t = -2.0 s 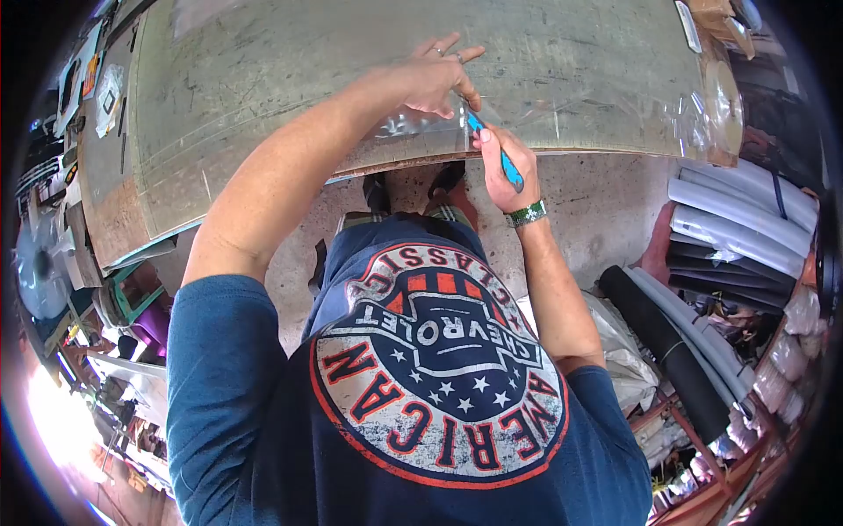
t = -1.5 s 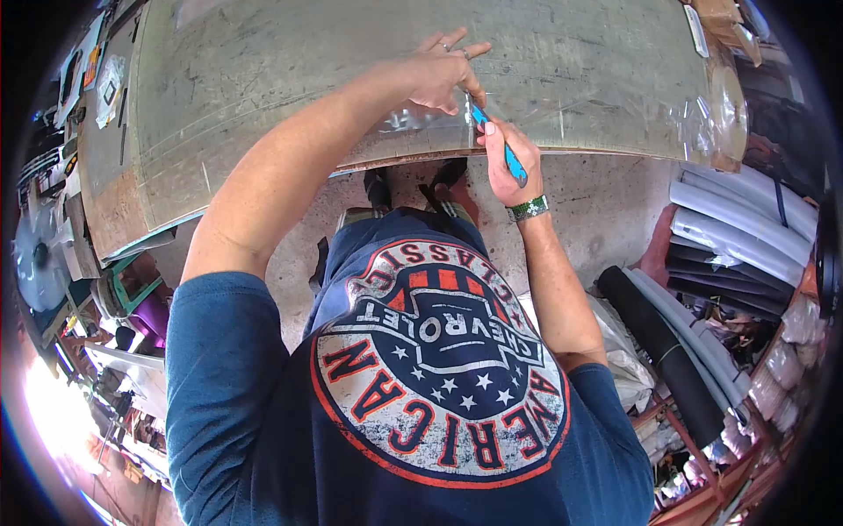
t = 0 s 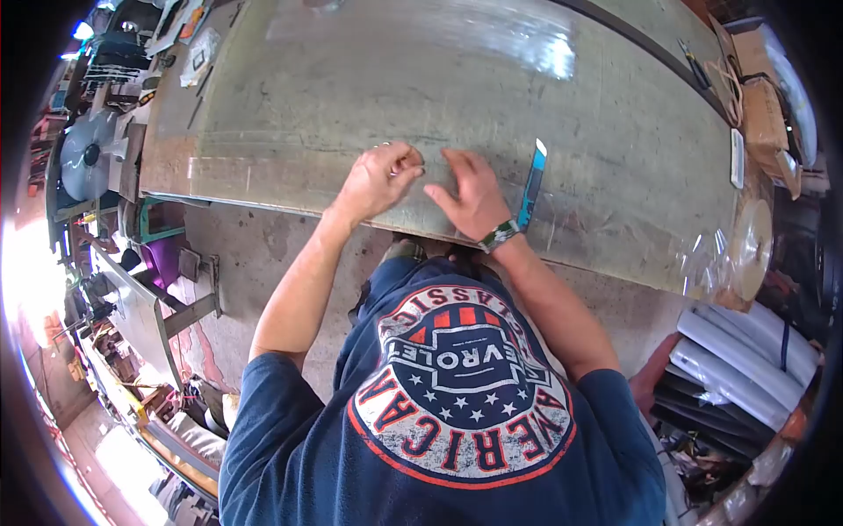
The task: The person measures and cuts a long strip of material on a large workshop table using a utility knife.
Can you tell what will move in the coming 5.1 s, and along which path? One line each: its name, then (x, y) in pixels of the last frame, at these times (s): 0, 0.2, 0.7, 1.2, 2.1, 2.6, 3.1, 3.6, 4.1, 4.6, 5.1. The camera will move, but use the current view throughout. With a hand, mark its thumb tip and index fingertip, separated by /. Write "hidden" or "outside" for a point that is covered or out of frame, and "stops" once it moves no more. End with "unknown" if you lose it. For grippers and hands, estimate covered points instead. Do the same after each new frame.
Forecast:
blue utility knife: (532, 185) (532, 185) (532, 185) (532, 185) (532, 185) (532, 185) (539, 171) (547, 137) (556, 133) stops
clear plastic strip: (316, 181) (299, 177) (327, 133) (376, 14) outside hidden hidden hidden hidden hidden hidden
clear plastic strip: (599, 237) (599, 237) (599, 237) (599, 237) (599, 237) (599, 237) (598, 239) (572, 239) (532, 222) (343, 194) (346, 175)
left hand: (418, 175)/(415, 160) (397, 193)/(393, 166) (319, 149)/(327, 137) (277, 28)/(277, 25) (198, 34)/outside (387, 69)/(474, 90) (496, 197)/(498, 175) (458, 203)/(453, 195) (365, 183)/(362, 168) (238, 163)/(240, 167) (198, 170)/(193, 171)
right hand: (433, 186)/(447, 153) (420, 200)/(425, 172) (446, 122)/(454, 118) (570, 59)/(575, 60) (588, 35)/(608, 41) (421, 123)/(423, 79) (532, 189)/(546, 189) (572, 150)/(564, 144) (377, 219)/(391, 181) (353, 192)/(363, 191) (360, 178)/(366, 181)

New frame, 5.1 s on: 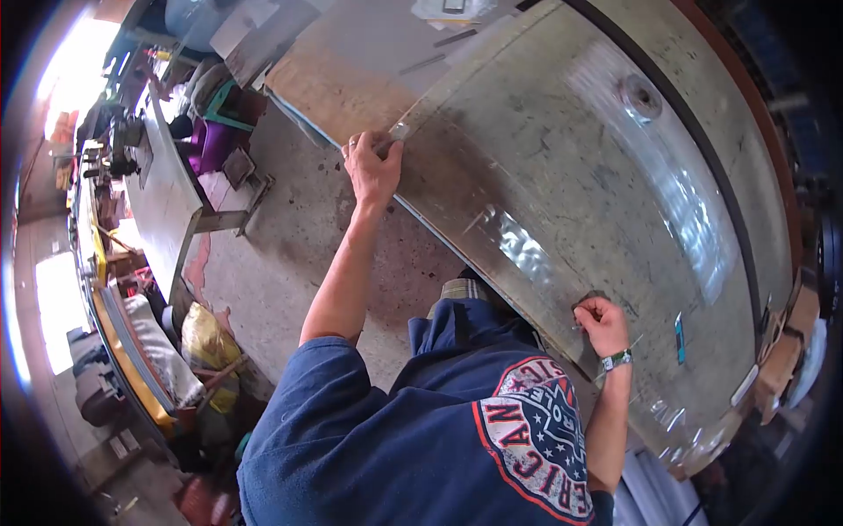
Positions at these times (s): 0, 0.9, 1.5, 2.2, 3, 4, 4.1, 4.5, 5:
blue utility knife: (680, 338) (680, 338) (680, 338) (680, 338) (676, 338) (654, 435) (629, 439) (612, 396) (613, 389)
clear plastic strip: (501, 234) (535, 276) (560, 300) (553, 289) (589, 324) (561, 302) (554, 296) (552, 288) (547, 286)
left hand: (396, 145)/(385, 137) (391, 137)/(382, 126) (386, 133)/(376, 124) (621, 360)/(642, 359) (615, 364)/(628, 373) stops
right hand: (577, 311)/(578, 314) (612, 358)/(615, 359) (626, 372)/(631, 374) (626, 370)/(636, 373) (675, 361)/(684, 359) (665, 432)/(654, 424) (642, 435)/(638, 425) (623, 396)/(625, 388) (626, 389)/(627, 381)

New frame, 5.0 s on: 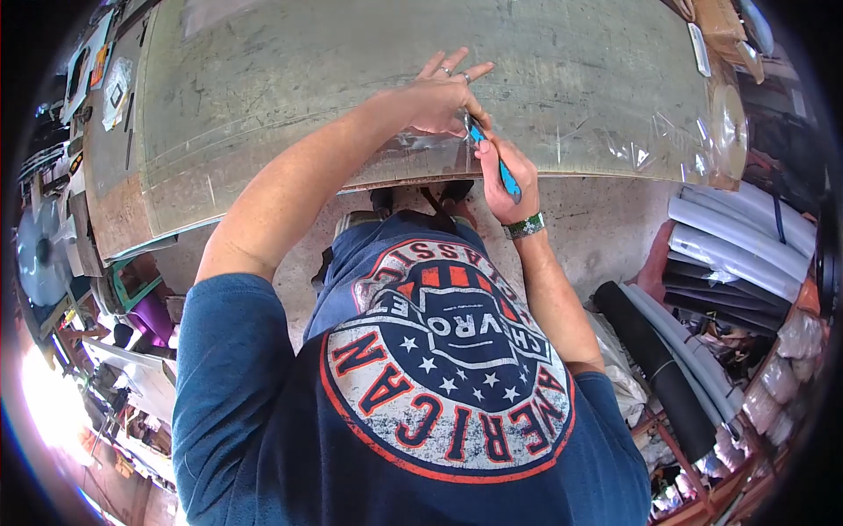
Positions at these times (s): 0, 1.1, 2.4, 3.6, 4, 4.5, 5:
blue utility knife: (493, 158) (532, 121) (530, 102) (530, 102) (530, 102) (530, 102) (520, 117)
clear plastic strip: (303, 155) (364, 137) (370, 39) outside outside hidden hidden
clear plastic strip: hidden (624, 152) hidden hidden hidden (608, 149) (600, 141)
left hand: (456, 134)/(487, 122) (449, 130)/(452, 87) (271, 97)/(271, 100) (187, 20)/(179, 21) (170, 39)/(170, 40) (525, 113)/(525, 79) (521, 104)/(516, 97)
right hand: (487, 143)/(484, 134) (535, 128)/(533, 99) outside outside (573, 29)/(576, 37) (529, 116)/(544, 114) (517, 117)/(527, 110)

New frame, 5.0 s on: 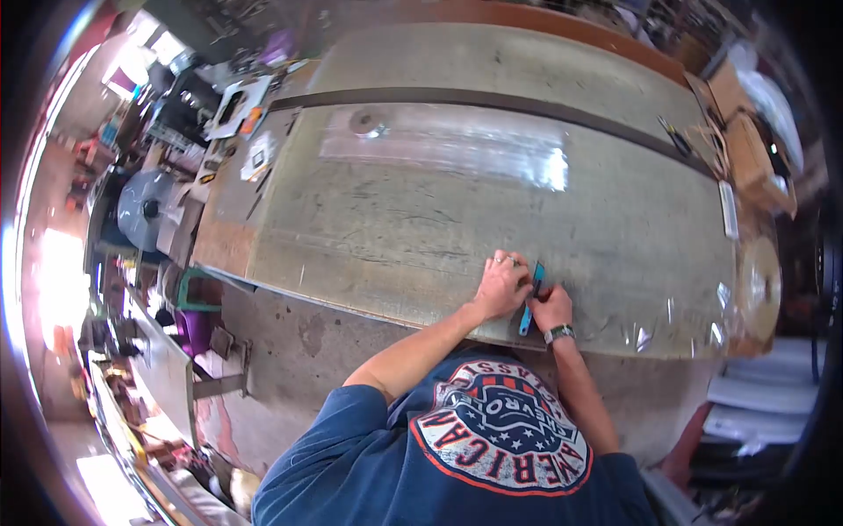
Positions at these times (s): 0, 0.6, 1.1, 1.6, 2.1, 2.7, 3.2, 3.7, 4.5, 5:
blue utility knife: (531, 299) (593, 249) stops
clear plastic strip: (593, 322) (572, 320) (417, 312) (324, 283) (323, 275) (328, 281) (371, 284) (378, 286) (379, 289) (386, 290)
left hand: (527, 288)/(524, 282) (462, 288)/(460, 290) (356, 281)/(357, 282) (256, 262)/(253, 263) (253, 258)/(248, 255) (252, 258)/(249, 256) (252, 255)/(250, 254) (252, 254)/(250, 254) (472, 308)/(493, 306) (473, 309)/(492, 308)
right hand: (530, 298)/(541, 293) (592, 249)/(593, 249) (409, 305)/(414, 295) (403, 296)/(405, 298) (405, 289)/(410, 291) (404, 291)/(410, 292) (491, 309)/(497, 309) (499, 309)/(513, 307) (500, 310)/(515, 304) (589, 259)/(605, 263)

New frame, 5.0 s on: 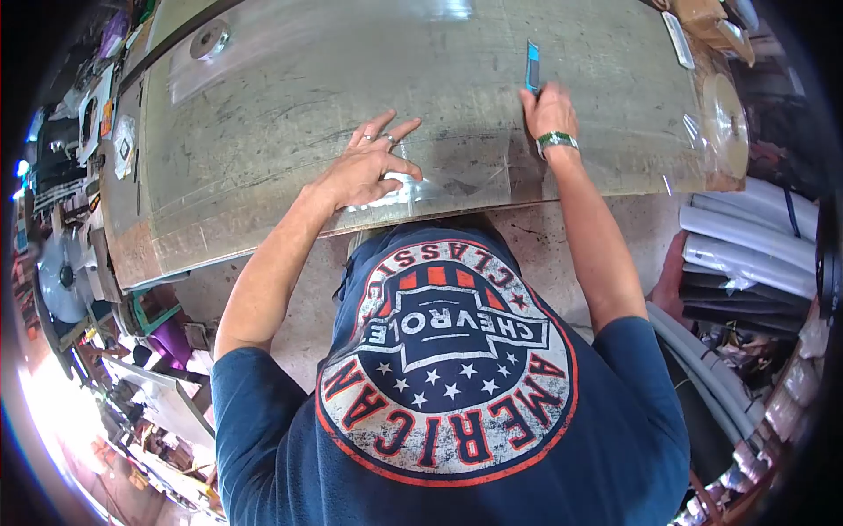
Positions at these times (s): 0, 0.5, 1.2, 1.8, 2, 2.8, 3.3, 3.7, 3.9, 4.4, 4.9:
blue utility knife: (532, 72) (554, 125) (538, 188) (421, 223) (419, 217) (425, 261) (492, 137) (473, 121) stops
clear plastic strip: (283, 210) (259, 215) (256, 218) (259, 220) (259, 220) (258, 218) (268, 219) (258, 210) (258, 199) (195, 178) (215, 80)
left hand: (395, 189)/(418, 179) (393, 189)/(415, 176) (394, 185)/(416, 175) (393, 186)/(416, 175) (395, 185)/(416, 174) (390, 184)/(416, 174) (363, 197)/(351, 169) (341, 187)/(337, 169) (336, 178)/(332, 156) (302, 126)/(298, 95) (198, 136)/(205, 133)
right hand: (525, 89)/(547, 92) (572, 137)/(572, 135) (531, 165)/(516, 167) (415, 210)/(413, 195) (416, 205)/(413, 189) (420, 250)/(420, 237) (490, 137)/(481, 111) (498, 115)/(501, 84) (475, 119)/(490, 87) (302, 110)/(304, 116) outside/(426, 1)

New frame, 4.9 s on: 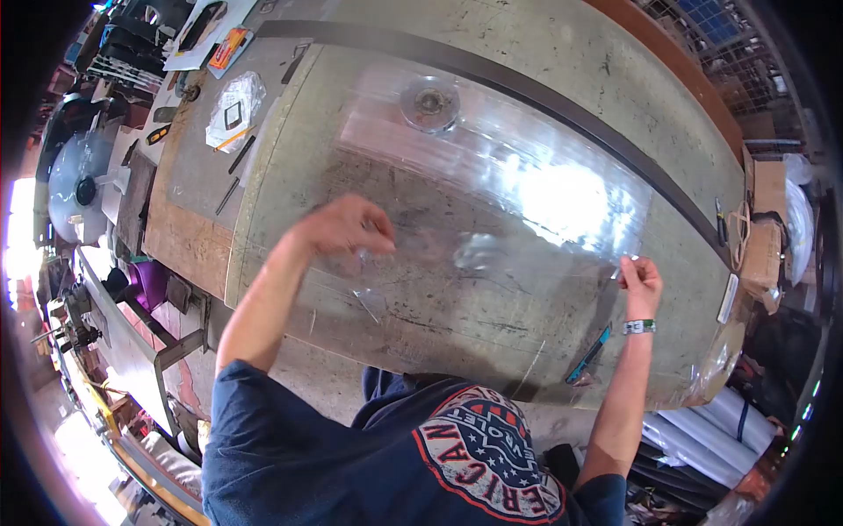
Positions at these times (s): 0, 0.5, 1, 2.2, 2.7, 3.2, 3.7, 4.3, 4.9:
round metal disc weight: (429, 104) (429, 104) (429, 104) (384, 104) (359, 267) stops
clear plastic strip: (481, 256) (468, 170) (494, 173) hidden hidden hidden hidden hidden hidden
stack of clear plastic strips: (501, 160) (501, 160) (501, 160) (501, 160) (501, 160) (501, 181) (485, 188) (486, 211) (484, 230)
left hand: (386, 247)/(387, 239) (356, 122)/(348, 112) (399, 114)/(376, 83) (403, 131)/(376, 87) (379, 296)/(350, 235) (478, 212)/(493, 151) (471, 212)/(482, 142) (461, 224)/(475, 157) (460, 244)/(466, 196)
right hand: (624, 259)/(628, 267) (621, 239)/(627, 244) (631, 234)/(651, 241) (645, 326)/(657, 323) (624, 249)/(638, 265) (574, 236)/(605, 206) (528, 230)/(556, 178) (523, 242)/(547, 195) (521, 250)/(540, 224)

